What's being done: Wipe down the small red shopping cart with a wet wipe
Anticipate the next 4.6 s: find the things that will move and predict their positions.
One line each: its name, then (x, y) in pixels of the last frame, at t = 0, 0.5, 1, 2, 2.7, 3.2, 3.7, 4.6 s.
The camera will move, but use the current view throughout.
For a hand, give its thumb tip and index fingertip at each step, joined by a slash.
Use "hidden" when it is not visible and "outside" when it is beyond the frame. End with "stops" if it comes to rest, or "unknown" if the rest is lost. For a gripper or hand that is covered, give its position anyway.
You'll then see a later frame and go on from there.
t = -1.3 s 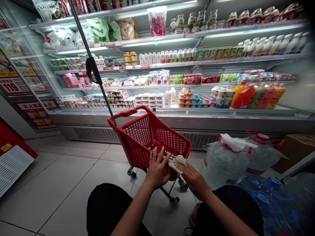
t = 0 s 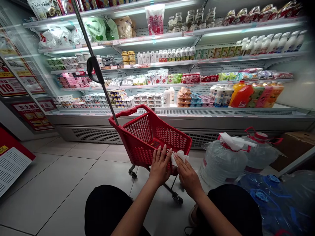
small red shopping cart: (150, 142) (151, 140) (152, 139) (156, 140) (160, 137) (161, 138) (163, 139) (164, 142)
white wet wipe: (180, 157) (186, 149) (178, 155) (186, 149) (186, 146) (188, 148) (171, 144) (175, 147)
left hand: (169, 167)/(172, 150) (162, 163)/(167, 147) (158, 159)/(162, 144) (166, 160)/(172, 143) (159, 156)/(163, 140) (157, 157)/(163, 141) (160, 156)/(163, 141) (156, 155)/(158, 139)
right hand: (178, 169)/(175, 157) (186, 156)/(182, 147) (181, 165)/(175, 155) (183, 157)/(180, 147) (184, 152)/(182, 143) (188, 157)/(185, 146) (172, 152)/(168, 142) (178, 155)/(173, 144)

